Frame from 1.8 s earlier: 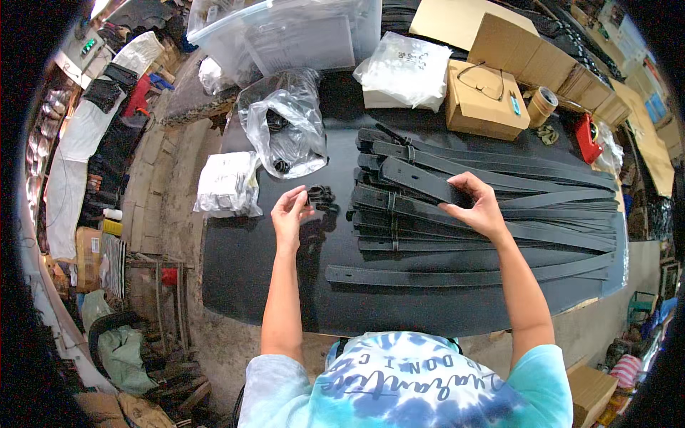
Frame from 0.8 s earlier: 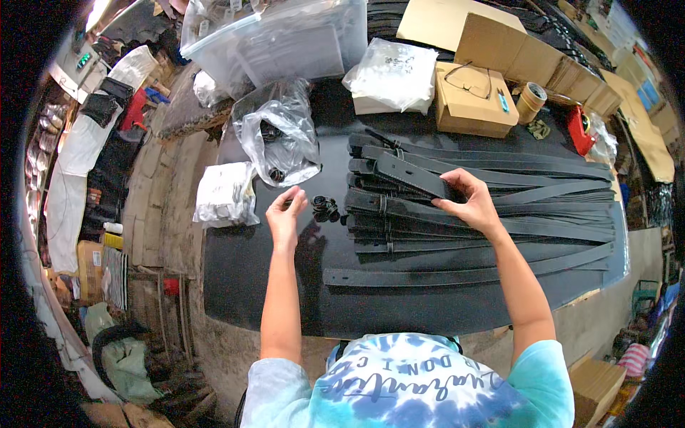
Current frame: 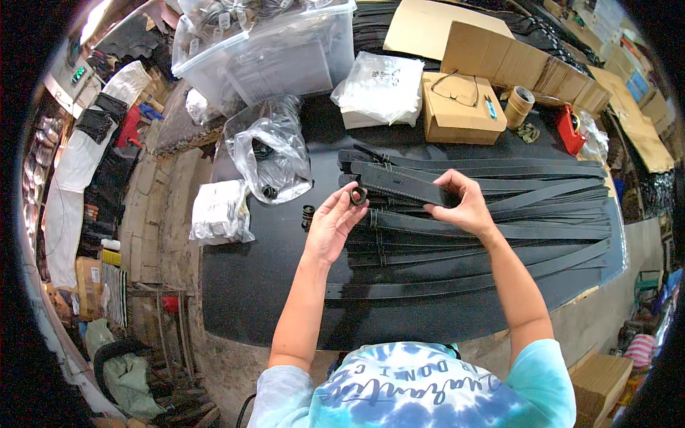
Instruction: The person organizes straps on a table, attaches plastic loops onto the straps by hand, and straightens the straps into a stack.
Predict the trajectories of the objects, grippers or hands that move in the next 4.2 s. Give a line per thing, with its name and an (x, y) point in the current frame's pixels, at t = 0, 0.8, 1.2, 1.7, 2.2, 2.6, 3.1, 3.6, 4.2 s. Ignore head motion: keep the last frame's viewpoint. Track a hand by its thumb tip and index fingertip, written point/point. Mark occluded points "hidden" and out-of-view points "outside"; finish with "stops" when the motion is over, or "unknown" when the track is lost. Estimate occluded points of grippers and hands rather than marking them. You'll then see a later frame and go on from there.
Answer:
bunch of black straps: (499, 217) (494, 226) (490, 216) (490, 218) (491, 220) (493, 220) (499, 229) (501, 232) (492, 231)
black plastic loop: hidden hidden (301, 226) (303, 223) (285, 234) (292, 218) (345, 209) (356, 213) (393, 218)
left hand: (344, 196)/(352, 183) (398, 209)/(392, 188) (303, 228)/(297, 219) (308, 222)/(305, 214) (291, 232)/(288, 222) (288, 219)/(284, 205) (335, 212)/(340, 193) (351, 206)/(354, 193) (389, 206)/(392, 203)
right hand: (429, 209)/(435, 190) (426, 222)/(429, 204) (423, 214)/(429, 193) (422, 218)/(429, 198) (422, 222)/(427, 200) (429, 221)/(433, 196) (428, 226)/(433, 199) (432, 234)/(434, 208) (421, 242)/(422, 205)

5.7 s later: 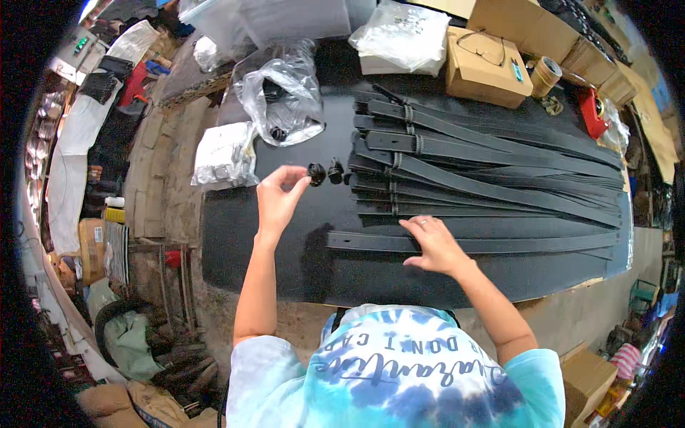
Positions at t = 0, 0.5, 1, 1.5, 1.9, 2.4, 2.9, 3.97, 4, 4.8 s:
left hand: (307, 180)/(302, 168) (318, 189)/(304, 170) (321, 190)/(314, 182) (300, 221)/(293, 227) (309, 211)/(303, 213) (301, 189)/(301, 176) (312, 179)/(307, 171) (309, 200)/(301, 189) (311, 200)/(302, 187) (300, 161)/(291, 147)
right hand: (409, 261)/(405, 222) (397, 257)/(394, 231) (354, 249)/(352, 213) (373, 261)/(366, 254) (365, 286)/(358, 275) (335, 179)/(328, 156) (323, 187)/(325, 175) (324, 178)/(331, 180) (325, 185)/(334, 183) (300, 144)/(299, 142)

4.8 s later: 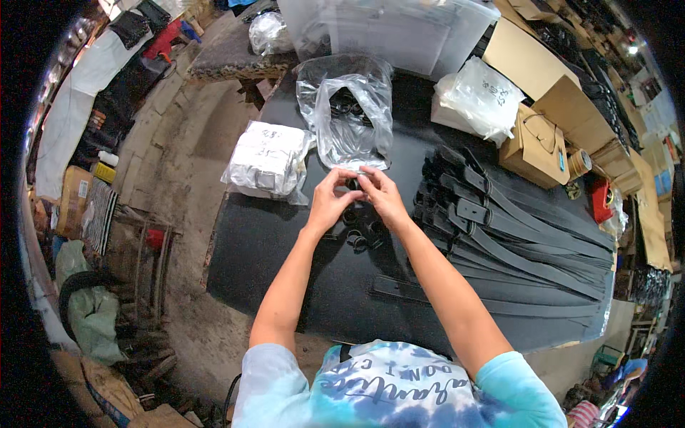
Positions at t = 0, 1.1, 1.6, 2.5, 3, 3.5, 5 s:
bunch of black straps: (495, 307) (495, 307) (495, 307) (495, 307) (492, 313) (507, 316) (512, 312)
black plastic loop: hidden (344, 195) (332, 206) (327, 215) (350, 256) (364, 283) (397, 291)
black plastic loop: hidden hidden hidden (373, 216) (394, 219) stops
left hand: (360, 194)/(353, 177) (343, 202)/(340, 200) (341, 214)/(334, 210) (330, 221)/(323, 216) (339, 254)/(341, 242) (356, 276)/(365, 269) (337, 234)/(323, 240)
right hand: (364, 176)/(359, 173) (354, 188)/(354, 187) (367, 158)/(373, 148) (378, 239)/(377, 217) (422, 304)/(424, 280) (440, 306)/(446, 282) (447, 301)/(457, 281)

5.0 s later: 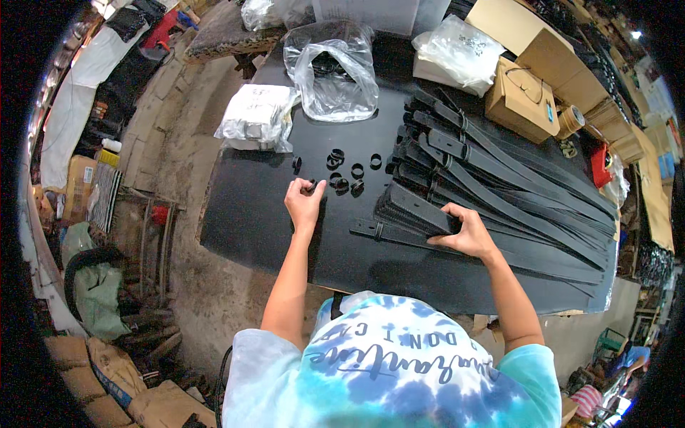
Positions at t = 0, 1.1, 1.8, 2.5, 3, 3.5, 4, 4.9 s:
black plastic loop: (309, 187) (370, 212) hidden hidden hidden hidden hidden hidden
black plastic loop: (298, 165) (298, 165) (298, 165) (311, 168) (367, 212) (375, 213) hidden hidden
left hand: (322, 180)/(309, 187) (363, 215)/(363, 199) (392, 232)/(385, 215) (321, 172)/(310, 172) (354, 211)/(367, 205) (370, 212)/(372, 203) (352, 188)/(361, 182) (329, 192)/(334, 180)

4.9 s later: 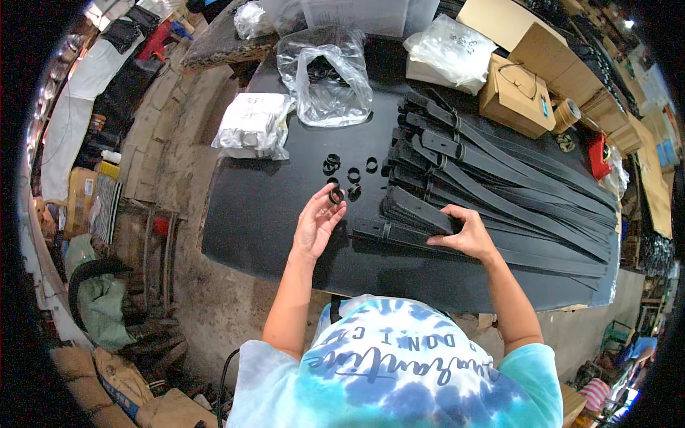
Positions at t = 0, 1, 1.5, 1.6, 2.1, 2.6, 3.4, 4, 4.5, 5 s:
black plastic loop: (332, 183) (332, 183) (334, 185) (332, 185) (370, 204) (380, 209) hidden hidden hidden hidden
black plastic loop: (354, 193) (354, 193) (354, 193) (354, 193) (354, 193) (354, 193) (349, 189) (377, 206) hidden hidden
left hand: (326, 198)/(330, 185) (392, 221)/(391, 207) (337, 190)/(333, 176) (335, 188)/(330, 173) (360, 203)/(366, 192) (382, 215)/(370, 189) (356, 192)/(348, 191) (368, 200)/(380, 200) (412, 231)/(413, 226) (360, 177)/(349, 163)
right hand: (430, 242)/(437, 222) (428, 242)/(438, 227) (432, 238)/(440, 220) (433, 238)/(440, 220) (437, 229)/(450, 219) (436, 235)/(448, 221) (438, 239)/(444, 222) (442, 232)/(451, 220) (433, 247)/(441, 232) (434, 242)/(440, 223)

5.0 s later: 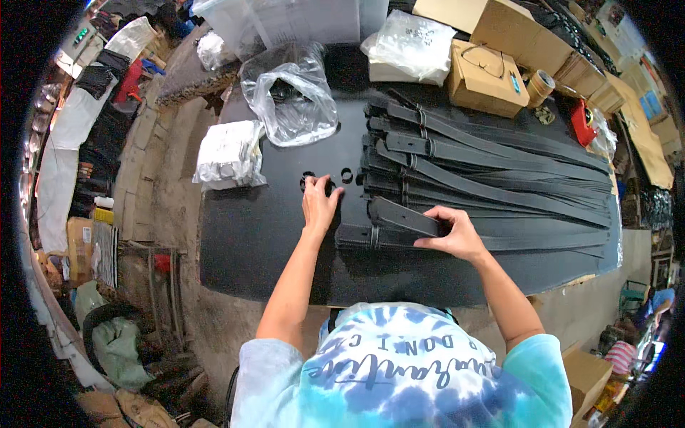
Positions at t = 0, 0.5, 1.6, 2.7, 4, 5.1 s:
black plastic loop: (331, 188) (348, 212) hidden hidden hidden hidden
black plastic loop: (347, 175) (347, 175) (347, 175) (368, 204) hidden hidden
left hand: (339, 189)/(327, 177) (334, 212)/(346, 198) (348, 186)/(341, 163) (367, 215)/(358, 188) (302, 182)/(309, 173) (407, 238)/(396, 224)
right hand: (417, 244)/(422, 223) (429, 238)/(431, 218) (428, 243)/(432, 224) (432, 234)/(438, 218) (429, 239)/(429, 217) (434, 250)/(447, 228)

